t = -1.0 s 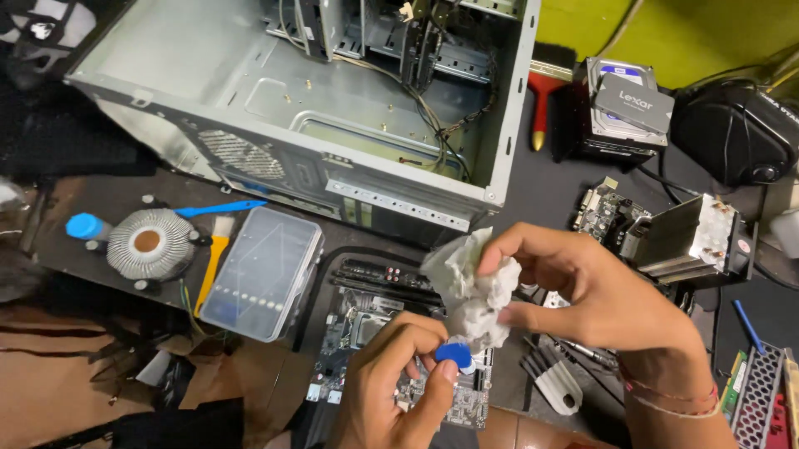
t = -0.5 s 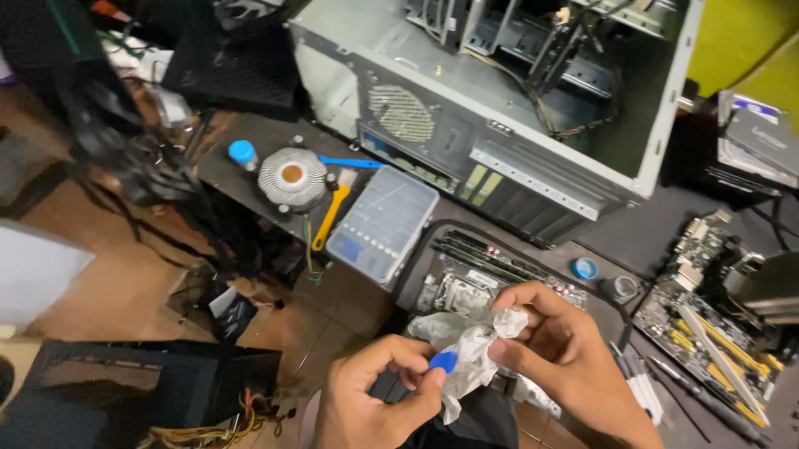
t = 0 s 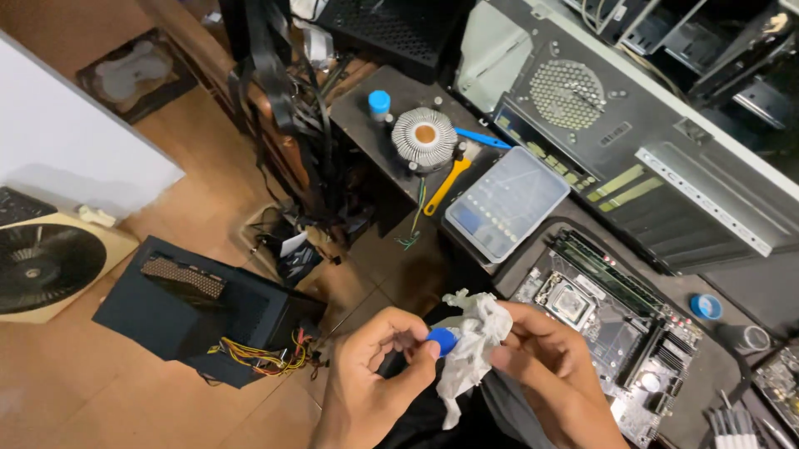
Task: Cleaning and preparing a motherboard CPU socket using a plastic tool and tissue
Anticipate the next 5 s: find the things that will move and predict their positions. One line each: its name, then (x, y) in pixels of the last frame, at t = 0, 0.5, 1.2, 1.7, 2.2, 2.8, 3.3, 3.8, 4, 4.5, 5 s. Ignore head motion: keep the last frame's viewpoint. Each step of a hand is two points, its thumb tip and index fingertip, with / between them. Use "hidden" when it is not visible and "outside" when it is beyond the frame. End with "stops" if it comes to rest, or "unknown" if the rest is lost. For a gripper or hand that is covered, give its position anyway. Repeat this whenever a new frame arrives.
blue plastic pick: (441, 340) (439, 337) (608, 358) (761, 413) outside outside outside outside outside (783, 388) outside
crumpled white tissue: (472, 347) (470, 342) (585, 378) (670, 421) (696, 415) (695, 419) (718, 412) (705, 427) (697, 438) (691, 424) (735, 431)
left hand: (435, 347)/(427, 346) (432, 344)/(427, 340) (589, 362)/(593, 362) (739, 404)/(746, 409) (797, 410)/outside (785, 386)/(777, 382) outside outside outside/(798, 411) (772, 381)/(757, 377) outside
right hand: (490, 346)/(474, 314) (479, 341)/(474, 312) (624, 367)/(613, 349) (775, 418)/(758, 417) (794, 419)/(774, 425) outside outside/(798, 420) outside/(793, 437) (798, 426)/(778, 437) outside/(779, 408) outside

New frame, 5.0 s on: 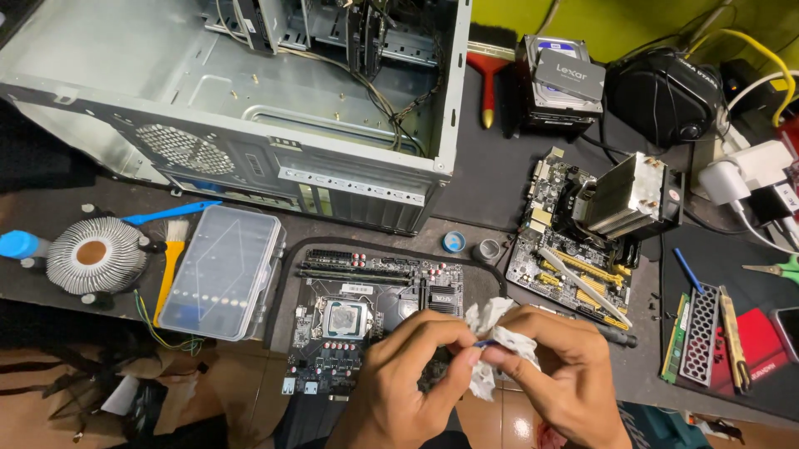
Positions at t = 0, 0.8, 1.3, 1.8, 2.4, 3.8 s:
blue plastic pick: (482, 344) (479, 339) (486, 329) (486, 238) (476, 231) (261, 286)
crumpled white tissue: (498, 339) (503, 317) (496, 316) (512, 219) (495, 195) (495, 195)
left hand: (472, 349)/(469, 344) (473, 355)/(470, 350) (480, 336)/(475, 309) (481, 253)/(474, 258) (473, 240)/(472, 248) (274, 295)/(236, 246)
right hand: (482, 352)/(489, 353) (535, 333)/(496, 309) (505, 340)/(493, 331) (525, 217)/(519, 207) (496, 236)/(491, 235) (267, 286)/(272, 285)

